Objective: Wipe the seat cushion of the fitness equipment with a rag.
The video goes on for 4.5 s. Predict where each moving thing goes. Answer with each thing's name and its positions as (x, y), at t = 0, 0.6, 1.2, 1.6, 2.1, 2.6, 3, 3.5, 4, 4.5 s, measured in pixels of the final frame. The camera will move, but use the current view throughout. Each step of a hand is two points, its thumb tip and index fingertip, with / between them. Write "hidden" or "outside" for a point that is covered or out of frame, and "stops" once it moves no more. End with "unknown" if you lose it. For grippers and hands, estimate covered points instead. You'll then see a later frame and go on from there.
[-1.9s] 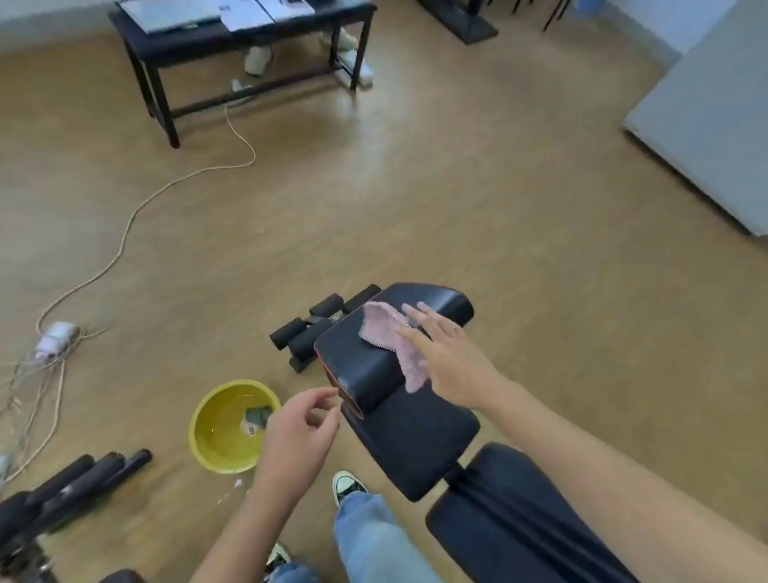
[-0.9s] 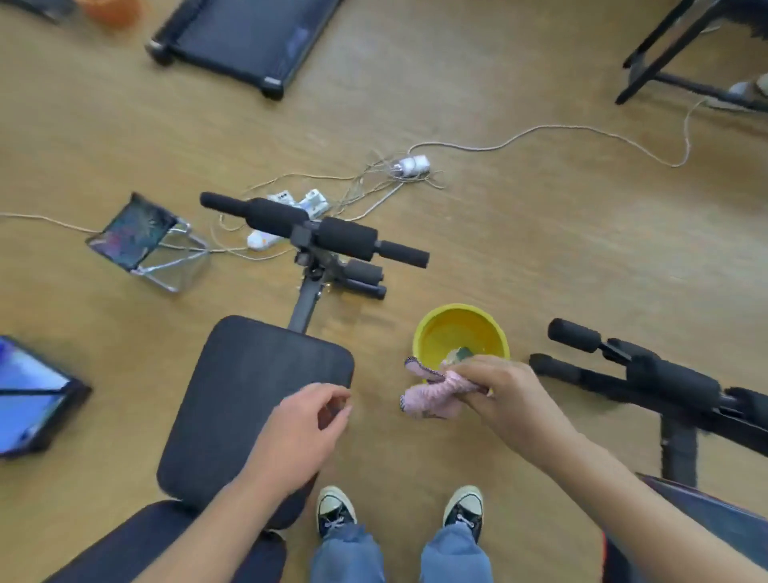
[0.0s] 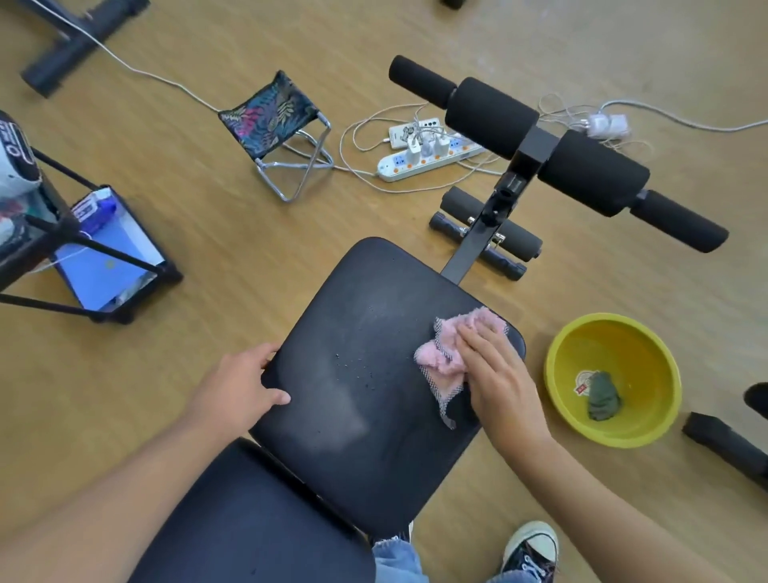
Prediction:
pink rag: (452, 351) (458, 311) (516, 337) (382, 511) (456, 361) (362, 469) (343, 380) (385, 306) (341, 301) (282, 430)
left hand: (287, 397)/(287, 348) (283, 394)/(290, 352) (287, 389)/(279, 346) (288, 389)/(273, 342) (286, 391)/(274, 343) (276, 405)/(286, 359) (270, 404)/(282, 360) (266, 399)/(280, 357) (238, 410)/(283, 362) (239, 411)/(279, 371)
right hand: (474, 361)/(463, 337) (479, 330)/(469, 315) (528, 359)/(516, 368) (400, 523)/(397, 521) (473, 366)/(458, 343) (385, 451)/(366, 437) (355, 388)/(352, 378) (402, 322)/(392, 310) (361, 312)/(350, 308) (315, 404)/(323, 419)

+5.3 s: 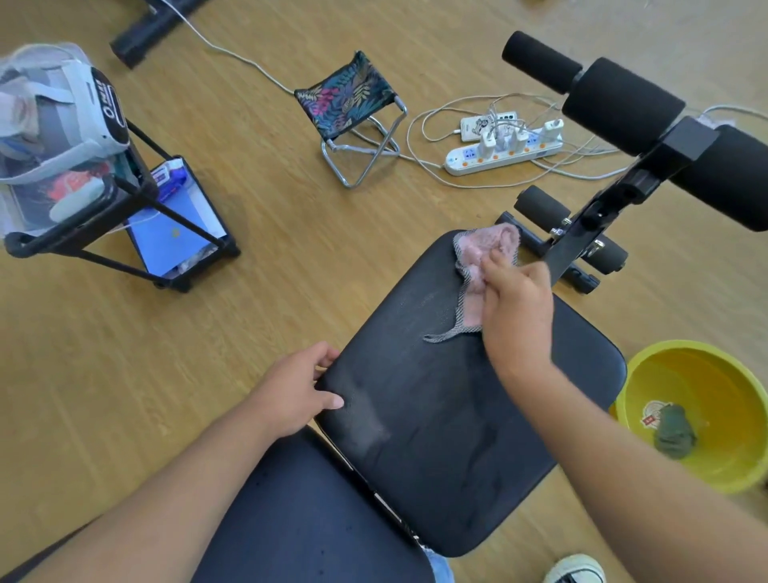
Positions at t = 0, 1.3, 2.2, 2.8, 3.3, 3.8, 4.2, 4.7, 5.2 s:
pink rag: (479, 267) (589, 349) (436, 552) (425, 484) (548, 318) (369, 465) (383, 351) (468, 267) (346, 420)
right hand: (497, 281)/(486, 272) (590, 370)/(583, 368) (459, 562)/(462, 570) (450, 500)/(438, 500) (561, 328)/(559, 325) (394, 465)/(397, 467) (401, 365)/(393, 359) (477, 276)/(476, 277) (368, 412)/(362, 420)

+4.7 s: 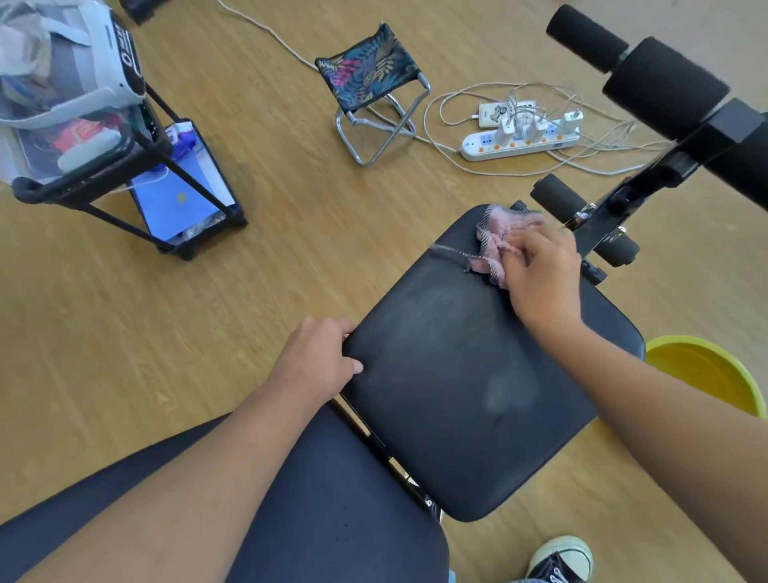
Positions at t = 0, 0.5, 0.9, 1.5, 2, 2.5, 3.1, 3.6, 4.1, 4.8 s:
pink rag: (499, 240) (368, 385) (389, 337) (482, 349) (578, 351) (526, 391) (357, 306) (382, 305) (408, 266) (398, 306)
left hand: (356, 359)/(358, 332) (352, 355)/(358, 339) (347, 361)/(358, 352) (356, 360)/(361, 358) (356, 361)/(357, 349) (359, 363)/(354, 353) (343, 352)/(341, 353) (349, 355)/(343, 354) (357, 361)/(345, 359) (357, 361)/(336, 363)
right hand: (508, 250)/(506, 252) (390, 379)/(384, 387) (412, 347)/(402, 345) (502, 365)/(489, 369) (584, 363)/(571, 371) (537, 402)/(537, 406) (381, 345)/(373, 332) (365, 302)/(393, 297) (401, 249)/(434, 262) (405, 282)/(410, 291)

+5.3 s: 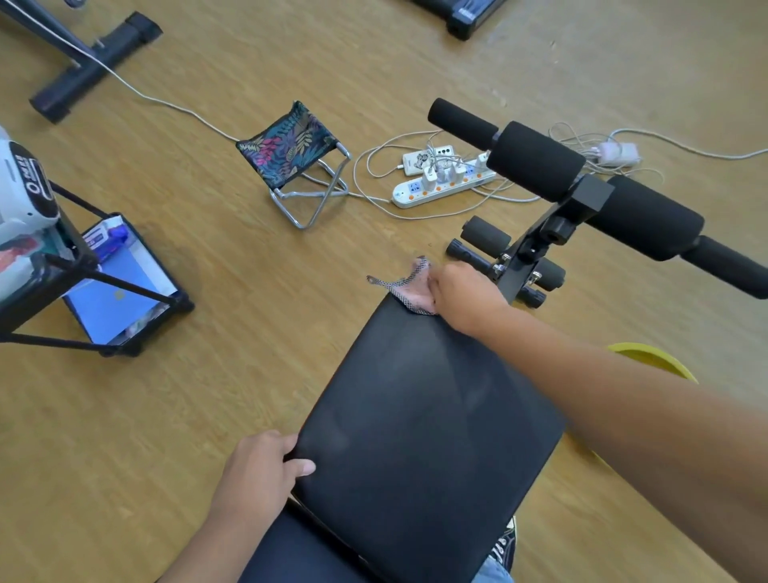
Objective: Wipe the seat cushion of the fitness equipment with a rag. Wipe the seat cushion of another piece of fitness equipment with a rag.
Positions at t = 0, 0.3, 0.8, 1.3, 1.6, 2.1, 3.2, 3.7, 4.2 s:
pink rag: (414, 288) (525, 365) (500, 354) (489, 513) (547, 413) (523, 468) (532, 422) (580, 499) outside
left hand: (312, 456)/(313, 437) (311, 461)/(311, 451) (310, 464)/(315, 459) (308, 461)/(304, 453) (310, 457)/(306, 450) (309, 460)/(308, 462) (306, 470)/(303, 478) unknown
right hand: (439, 286)/(438, 294) (547, 361)/(558, 383) (523, 349)/(536, 371) (499, 513)/(519, 559) (559, 420)/(549, 450) (538, 471)/(530, 495) (546, 423)/(541, 440) (592, 494)/(617, 531) outside

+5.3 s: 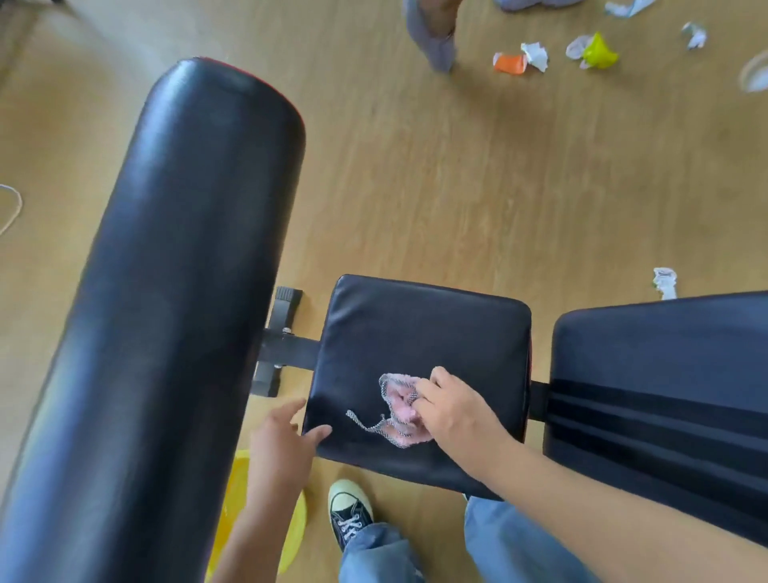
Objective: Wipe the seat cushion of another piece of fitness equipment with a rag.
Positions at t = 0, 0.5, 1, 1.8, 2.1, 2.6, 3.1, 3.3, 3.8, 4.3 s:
pink rag: (401, 410) (368, 384) (420, 372) (339, 351) (334, 328) (332, 322) (386, 290) (356, 300) (455, 292) (477, 304)
left hand: (331, 429)/(309, 401) (322, 431)/(316, 410) (328, 434)/(322, 412) (338, 392)/(328, 373) (333, 389)/(330, 368) (337, 382)/(334, 361) (329, 396)/(328, 377) (328, 396)/(328, 397) (329, 397)/(331, 391) (326, 404)/(325, 397)
right hand: (443, 407)/(438, 429) (402, 388)/(390, 404) (441, 379)/(437, 391) (372, 360)/(364, 370) (360, 341)/(356, 347) (366, 334)/(357, 342) (410, 314)/(406, 320) (364, 333)/(362, 336) (479, 307)/(475, 315) (497, 327)/(494, 337)

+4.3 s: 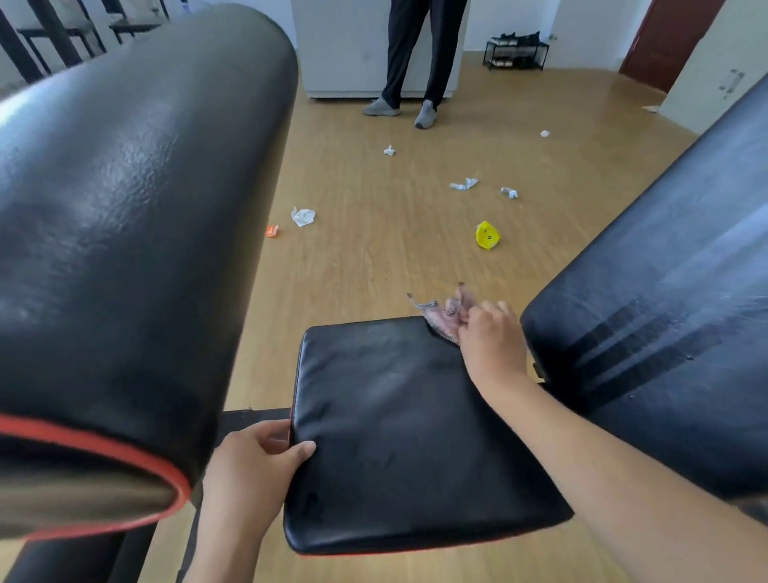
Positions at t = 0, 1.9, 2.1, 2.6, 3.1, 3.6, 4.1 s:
pink rag: (448, 316) hidden (416, 364) (476, 367) (484, 383) (428, 432) (315, 486)

